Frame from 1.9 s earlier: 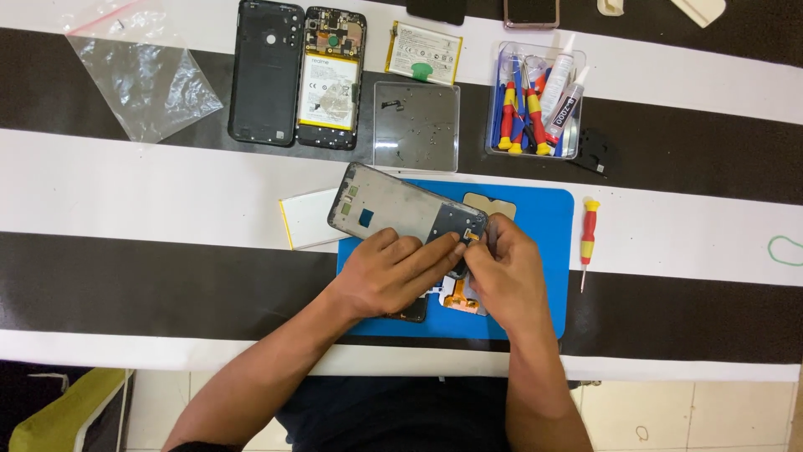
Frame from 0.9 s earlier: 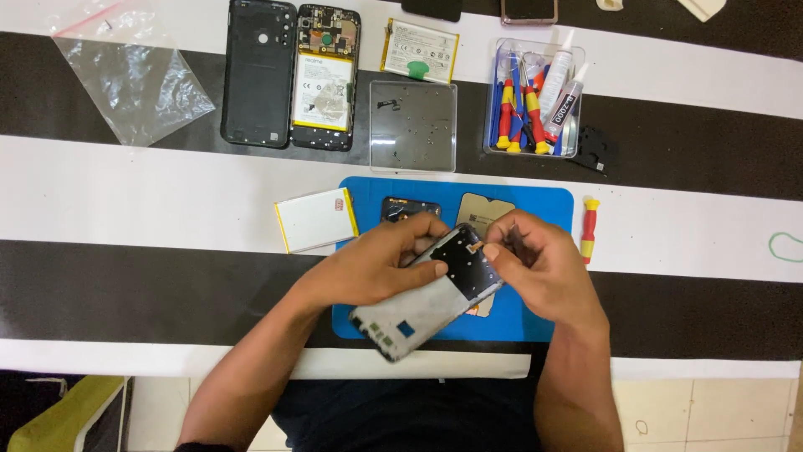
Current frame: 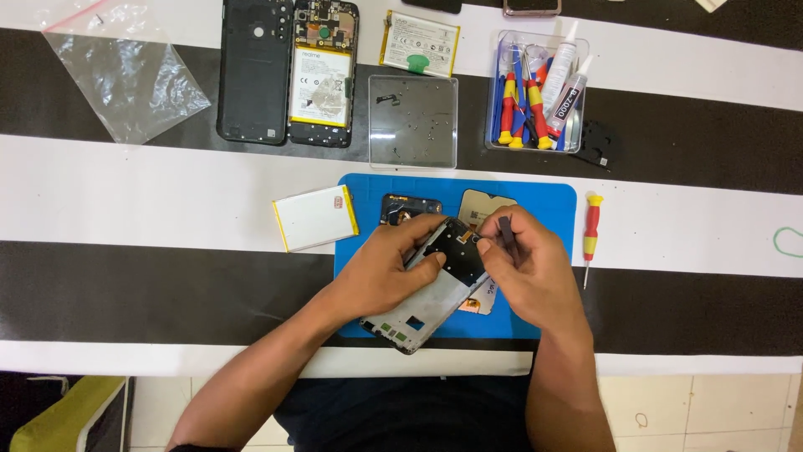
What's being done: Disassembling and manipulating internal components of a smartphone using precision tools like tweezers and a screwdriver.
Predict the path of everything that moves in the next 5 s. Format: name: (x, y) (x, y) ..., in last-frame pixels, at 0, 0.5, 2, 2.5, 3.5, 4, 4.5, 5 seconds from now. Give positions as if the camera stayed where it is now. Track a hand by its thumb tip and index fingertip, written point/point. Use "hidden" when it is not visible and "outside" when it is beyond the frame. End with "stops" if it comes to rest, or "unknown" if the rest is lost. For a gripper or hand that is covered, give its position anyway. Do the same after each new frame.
smartphone midframe with circuit board: (428, 285) (428, 283) (434, 271) (417, 276) (419, 279) (425, 271) (431, 265) (424, 267)
metal tweezers: (508, 236) (506, 236) (512, 239) hidden hidden (495, 257) (485, 251) (476, 246)
left hand: (441, 253)/(461, 220) (440, 255)/(460, 221) (431, 239)/(446, 205) (428, 224)/(449, 209) (414, 264)/(459, 204) (447, 291)/(459, 193) (462, 279)/(444, 179) (448, 270)/(446, 186)
right hand: (485, 241)/(479, 241) (483, 241)/(478, 239) (487, 240)/(479, 217) (469, 245)/(477, 195) (445, 260)/(460, 201) (458, 263)/(475, 208) (461, 240)/(471, 198) (458, 237)/(476, 194)

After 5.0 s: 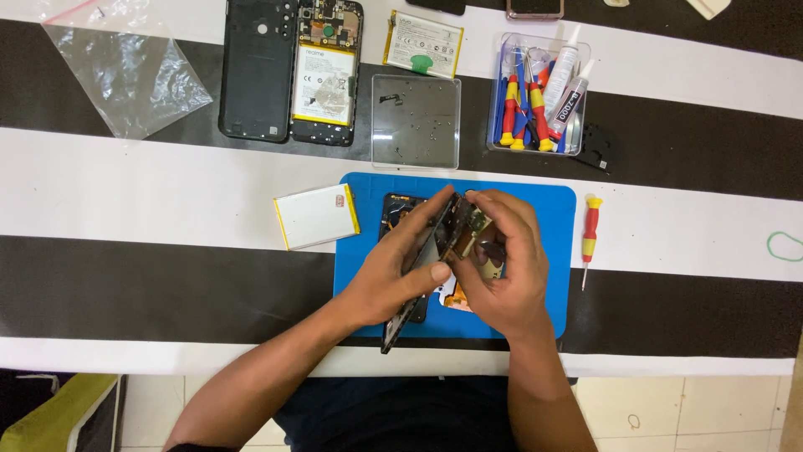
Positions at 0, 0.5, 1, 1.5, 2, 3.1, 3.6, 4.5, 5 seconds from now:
smartphone midframe with circuit board: (427, 267) (419, 268) (420, 267) (424, 265) (404, 254) (410, 260) (415, 250) (406, 242) (404, 236)
metal tweezers: (478, 247) (469, 242) (470, 245) (471, 249) hidden (453, 253) (453, 241) (452, 219) (450, 223)
left hand: (452, 271)/(449, 186) (441, 253)/(448, 191) (437, 258)/(452, 199) (447, 251)/(446, 184) (396, 215)/(464, 204) (438, 225)/(459, 204) (455, 223)/(447, 211) (435, 207)/(425, 199) (432, 203)/(418, 195)
right hand: (460, 238)/(480, 195) (447, 233)/(465, 190) (448, 240)/(469, 188) (454, 241)/(474, 189) (485, 236)/(495, 195) (448, 242)/(438, 238) (494, 250)/(463, 232) (471, 252)/(473, 244) (466, 257)/(465, 251)

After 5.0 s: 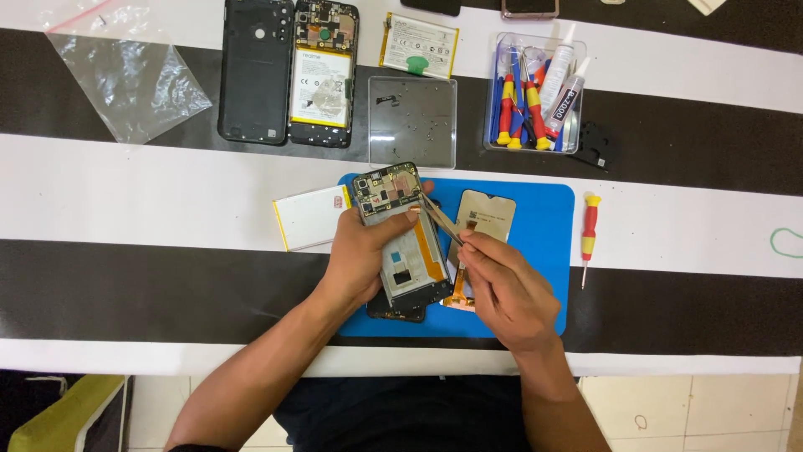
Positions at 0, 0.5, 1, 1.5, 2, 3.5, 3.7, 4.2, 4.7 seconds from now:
metal tweezers: (447, 222) (440, 225) (436, 221) (435, 222) (437, 224) (500, 242) (491, 243) (502, 241) (455, 250)
left hand: (428, 203)/(415, 196) (434, 197)/(417, 199) (433, 199)/(420, 201) (431, 206)/(418, 191) (431, 210)/(417, 193) (439, 216)/(432, 211) (423, 224)/(415, 219) (429, 217)/(418, 214) (424, 216)/(411, 210)
right hand: (463, 256)/(462, 251) (454, 245)/(451, 216) (454, 240)/(444, 211) (451, 242)/(441, 218) (453, 246)/(443, 221) (507, 248)/(507, 240) (504, 247)/(504, 231) (505, 249)/(521, 229) (460, 258)/(467, 249)

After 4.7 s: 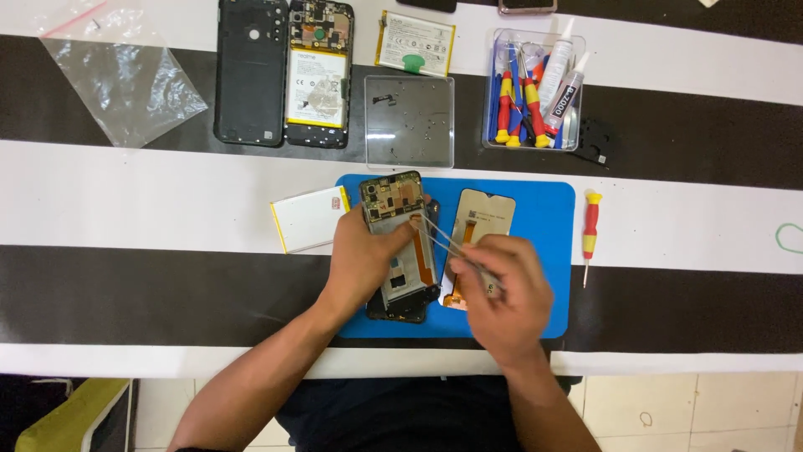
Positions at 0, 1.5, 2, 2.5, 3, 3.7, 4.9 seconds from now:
smartphone midframe with circuit board: (399, 241) (410, 224) (414, 219) (403, 227) (401, 225) (394, 221) (404, 235)
metal tweezers: (454, 249) (413, 220) (416, 223) (416, 228) (426, 214) (426, 220) (535, 221)
left hand: (423, 214)/(411, 208) (382, 175)/(418, 174) (372, 177)/(430, 171) (377, 189)/(432, 185) (379, 200)/(425, 176) (358, 200)/(419, 178) (373, 188)/(441, 181)
right hand: (459, 257)/(466, 247) (442, 242)/(422, 215) (436, 248)/(426, 216) (433, 254)/(427, 214) (433, 251)/(435, 210) (434, 257)/(431, 214) (528, 236)/(529, 207)

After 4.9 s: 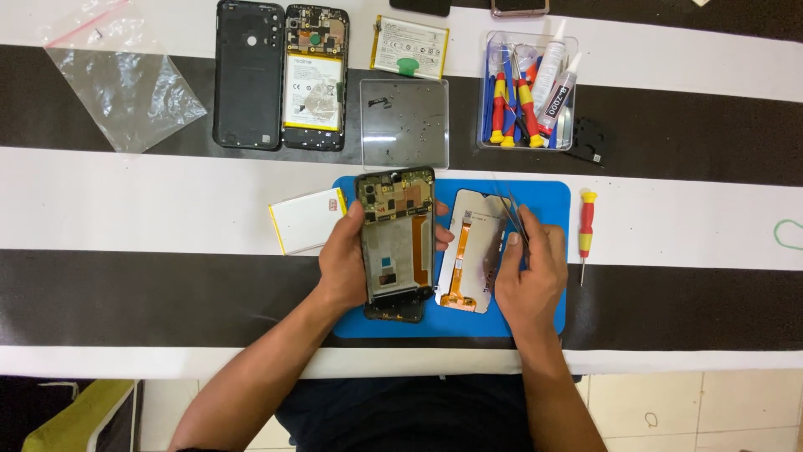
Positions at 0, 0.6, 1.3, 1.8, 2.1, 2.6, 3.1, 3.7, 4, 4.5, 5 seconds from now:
metal tweezers: (514, 218) (511, 218) (482, 228) (464, 223) stops
red and yellow screwdriver: (586, 231) (586, 231) (586, 231) (600, 204) (518, 199) (473, 198) (472, 199) (472, 202) stops
left hand: (365, 191)/(433, 183) (381, 206)/(429, 193) (348, 179)/(419, 174) (399, 213)/(421, 189) (404, 210)/(423, 187) (405, 217)/(413, 207) (404, 217)/(412, 206) (402, 217)/(412, 203) (402, 217)/(412, 203) (403, 211)/(412, 220) (412, 215)/(419, 224)
right hand: (522, 236)/(522, 207) (518, 234)/(519, 207) (505, 238)/(506, 219) (595, 198)/(656, 157) (528, 196)/(602, 166) (482, 203)/(540, 185) (481, 204)/(542, 193) (482, 211)/(539, 189) (478, 210)/(528, 186) (463, 229)/(518, 206) (493, 225)/(526, 191)

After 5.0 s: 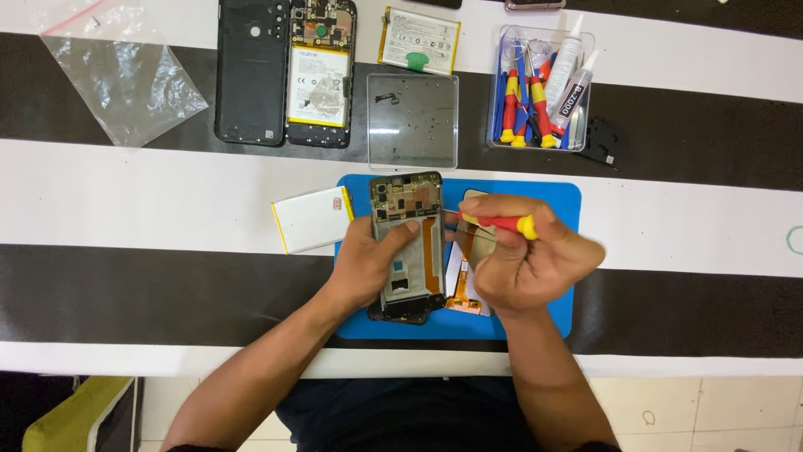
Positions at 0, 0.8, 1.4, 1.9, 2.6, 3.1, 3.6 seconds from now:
red and yellow screwdriver: (487, 220) (477, 203) (486, 202) (487, 205) (489, 202) (489, 205) (487, 212)
left hand: (419, 217)/(425, 226) (412, 205)/(417, 216) (421, 201)/(427, 209) (422, 200)/(428, 211) (414, 202)/(419, 214) (416, 208)/(418, 216) (411, 215)/(422, 206)
right hand: (506, 234)/(544, 201) (480, 214)/(526, 180) (496, 209)/(537, 192) (501, 211)/(541, 201) (501, 215)/(538, 203) (490, 211)/(542, 206) (483, 211)/(538, 217)

